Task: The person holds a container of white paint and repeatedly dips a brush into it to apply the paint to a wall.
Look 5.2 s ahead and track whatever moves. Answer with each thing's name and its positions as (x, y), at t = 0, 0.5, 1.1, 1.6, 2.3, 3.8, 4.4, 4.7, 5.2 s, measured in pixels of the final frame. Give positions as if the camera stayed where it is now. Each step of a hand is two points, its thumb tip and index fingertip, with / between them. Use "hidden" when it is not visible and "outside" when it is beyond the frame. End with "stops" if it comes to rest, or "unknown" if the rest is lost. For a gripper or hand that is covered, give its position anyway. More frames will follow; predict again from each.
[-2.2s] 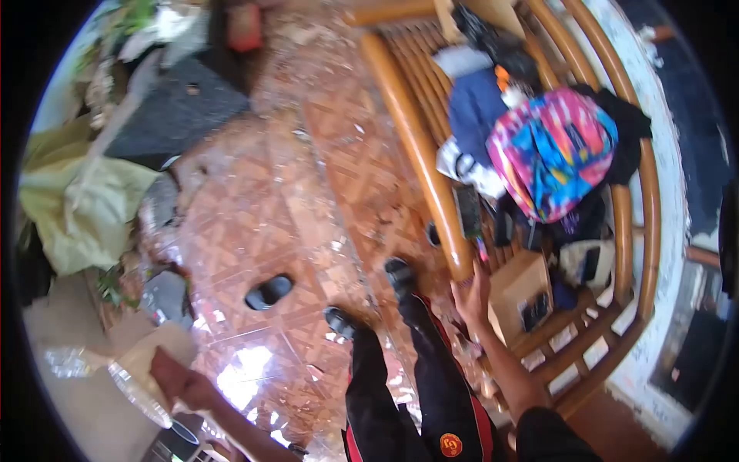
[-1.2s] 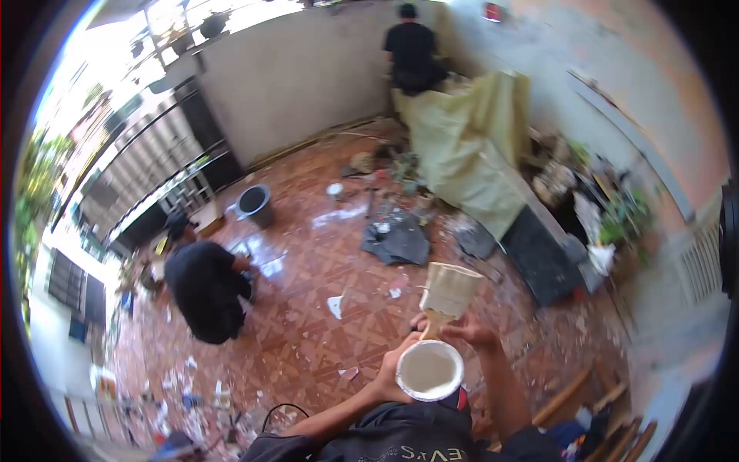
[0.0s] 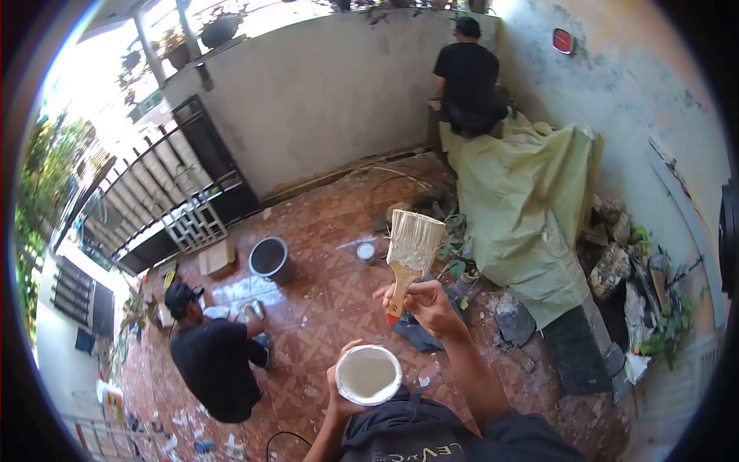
small white paint container: (368, 375) (306, 243) (265, 190) (253, 141) (260, 98) (259, 78) (259, 87) (260, 93) (263, 98)
wooden-handled paintbrush: (408, 263) (398, 199) (358, 149) (300, 114) (277, 80) (274, 65) (282, 66) stops
left hand: (385, 397)/(373, 354) (317, 254)/(309, 232) (278, 199)/(255, 186) (264, 142)/(254, 138) (268, 98)/(263, 96) (267, 77)/(263, 77) (266, 89)/(255, 85) (266, 94)/(263, 91) (269, 99)/(265, 96)
right hand: (403, 299)/(388, 299) (395, 217)/(387, 220) (359, 159)/(352, 162) (300, 120)/(298, 124) (268, 94)/(272, 88) (271, 69)/(270, 70) (281, 69)/(281, 73) (282, 60)/(281, 64) (284, 63)/(284, 65)

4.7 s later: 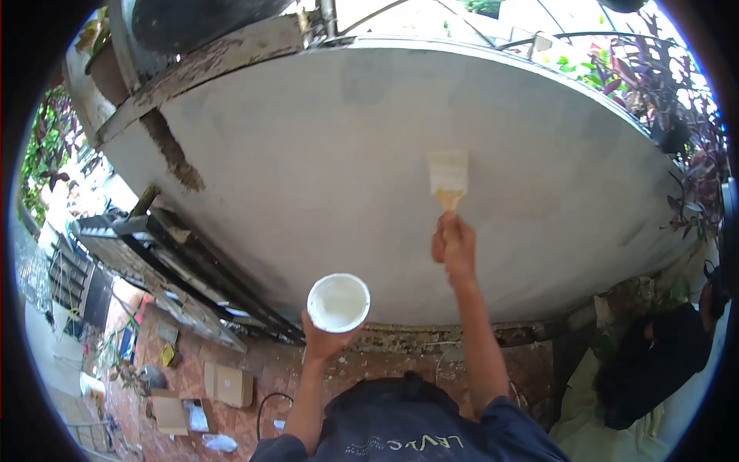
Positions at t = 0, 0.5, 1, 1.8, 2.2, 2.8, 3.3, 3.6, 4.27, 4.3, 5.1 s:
small white paint container: (338, 304) (344, 319) (346, 328) (330, 338) (333, 338) (342, 335) (345, 337) (341, 337) (343, 337) (343, 337) (352, 332)
wooden-handled paintbrush: (448, 194) (451, 217) (436, 258) (449, 242) (457, 221) (523, 171) (541, 123) (524, 89) (533, 175) (532, 165) (477, 178)
left hand: (356, 318)/(349, 302) (361, 332)/(353, 317) (368, 338)/(354, 324) (353, 349)/(332, 328) (355, 354)/(333, 330) (366, 346)/(342, 325) (366, 349)/(338, 328) (364, 349)/(333, 326) (364, 349)/(336, 329) (364, 349)/(336, 329) (371, 345)/(344, 321)
right hand: (450, 211)/(442, 230) (453, 225)/(452, 246) (436, 266)/(435, 286) (447, 252)/(445, 273) (460, 224)/(462, 247) (526, 194)/(515, 226) (542, 161)/(532, 157) (523, 121)/(535, 113) (539, 204)/(514, 207) (539, 198)/(513, 204) (499, 202)/(485, 231)

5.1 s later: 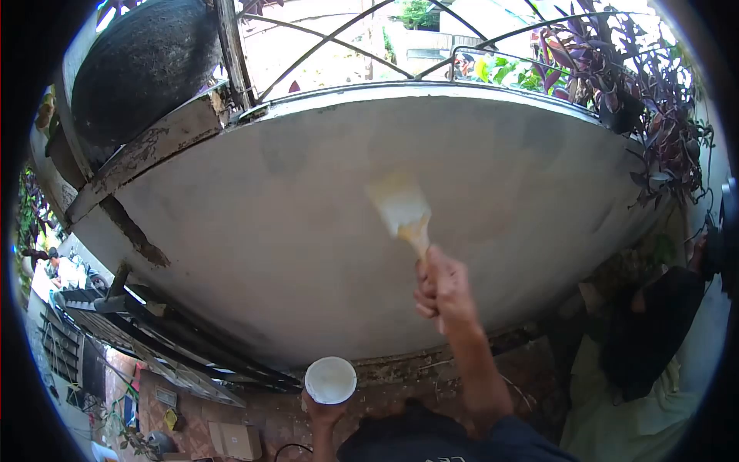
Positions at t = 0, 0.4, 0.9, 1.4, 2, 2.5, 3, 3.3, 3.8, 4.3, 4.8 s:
small white paint container: (330, 381) (332, 384) (324, 389) (345, 379) (370, 375) (377, 375) (358, 361) (355, 350) (362, 347) (392, 349) (399, 365)
wooden-handled paintbrush: (410, 225) (404, 293) (416, 181) (434, 319) (483, 248) (507, 201) (449, 313) (528, 239) (635, 264) (518, 245) (471, 300)
left hand: (351, 390)/(320, 372) (354, 391)/(326, 376) (348, 395)/(313, 380) (370, 387)/(333, 369) (394, 381)/(356, 368) (403, 382)/(362, 367) (382, 369)/(350, 352) (373, 358)/(346, 340) (387, 347)/(363, 327) (410, 353)/(386, 342) (423, 366)/(382, 361)
right hand: (436, 245)/(427, 276) (409, 303)/(404, 322) (437, 214)/(420, 247) (438, 315)/(435, 327) (491, 261)/(488, 285) (514, 227)/(507, 243) (453, 316)/(449, 327) (529, 274)/(510, 296) (630, 323)/(603, 349) (521, 266)/(514, 281) (468, 306)/(473, 313)

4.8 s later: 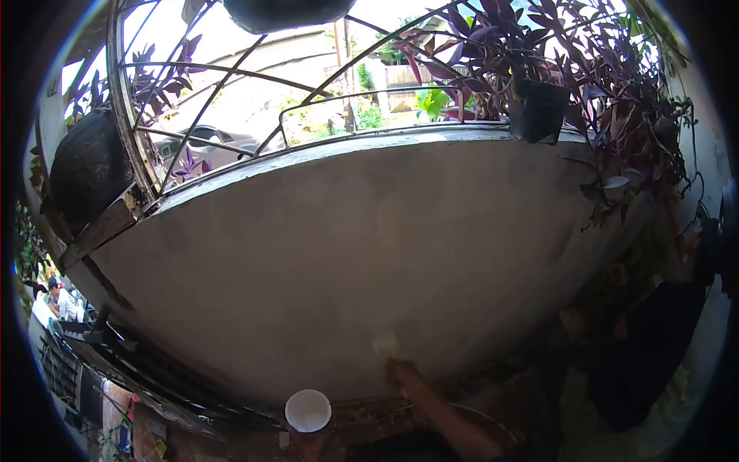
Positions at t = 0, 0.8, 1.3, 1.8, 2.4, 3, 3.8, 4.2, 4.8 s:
small white paint container: (308, 411) (317, 410) (315, 420) (322, 417) (324, 424) (331, 424) (333, 427) (324, 426) (331, 412)
wooden-handled paintbrush: (388, 353) (412, 340) (437, 186) (425, 279) (415, 356) (420, 327) (417, 375) (447, 204) (421, 327)
left hand: (331, 415)/(294, 405) (339, 420)/(299, 408) (345, 427)/(304, 417) (338, 423)/(307, 417) (345, 427)/(312, 417) (355, 433)/(323, 419) (354, 433)/(318, 423) (344, 427)/(314, 420) (350, 412)/(319, 403)
right hand: (386, 359)/(389, 366) (410, 348)/(412, 355) (437, 214)/(437, 234) (430, 294)/(436, 302) (421, 361)/(424, 357) (426, 332)/(434, 335) (422, 369)/(429, 375) (452, 219)/(450, 265) (422, 325)/(427, 343)

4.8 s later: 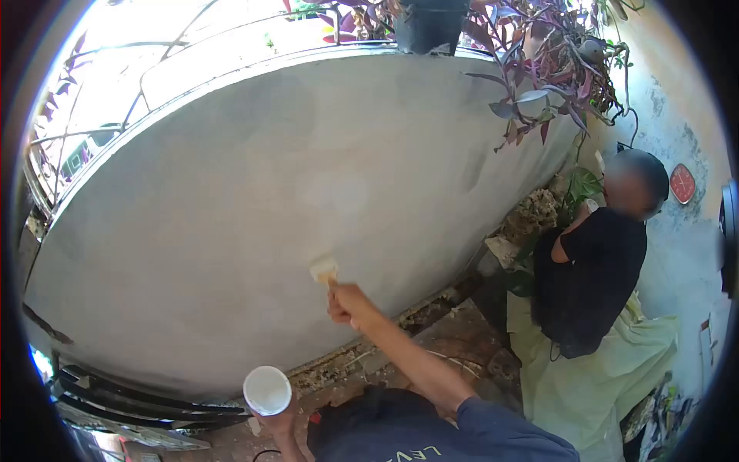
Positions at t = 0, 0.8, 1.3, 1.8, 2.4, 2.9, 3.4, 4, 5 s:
small white paint container: (267, 390) (231, 370) (227, 375) (232, 389) (229, 390) (230, 390) (239, 382) (272, 374) (271, 378)
wooden-handled paintbrush: (329, 278) (323, 333) (229, 376) (230, 391) (215, 386) (212, 385) (240, 380) (283, 378) (292, 366)
left hand: (286, 386)/(253, 384) (248, 384)/(220, 355) (242, 388)/(220, 361) (247, 396)/(221, 371) (244, 396)/(221, 373) (245, 397)/(222, 375) (254, 394)/(231, 366) (296, 387)/(271, 360) (288, 384)/(256, 368)
right hand: (330, 275)/(339, 295) (326, 350)/(329, 346) (236, 388)/(243, 381) (240, 396)/(244, 384) (221, 398)/(216, 379) (218, 399)/(214, 381) (256, 383)/(256, 370) (305, 388)/(327, 390) (318, 361)/(324, 360)

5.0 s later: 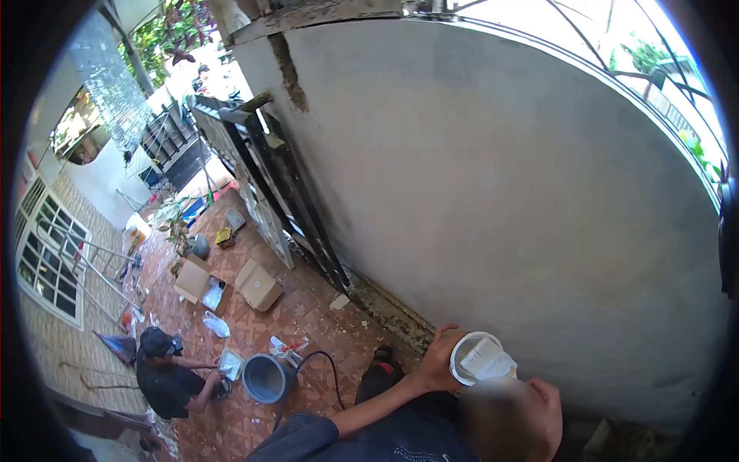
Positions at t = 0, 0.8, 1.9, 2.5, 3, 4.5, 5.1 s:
small white paint container: (477, 359) (433, 309) (369, 259) (352, 260) (347, 267) (328, 242) (343, 228)
wooden-handled paintbrush: (499, 371) (464, 332) (437, 187) (430, 163) (441, 180) (441, 222) (453, 113)
left hand: (478, 376)/(480, 342) (438, 329)/(439, 289) (376, 280)/(376, 257) (362, 281)/(354, 250) (354, 286)/(342, 253) (337, 258)/(326, 231) (342, 247)/(349, 212)
right hand: (521, 393)/(521, 396) (482, 347)/(481, 353) (432, 214)/(429, 214) (425, 181)/(408, 193) (437, 194)/(422, 214) (435, 235)/(420, 250) (450, 134)/(432, 156)

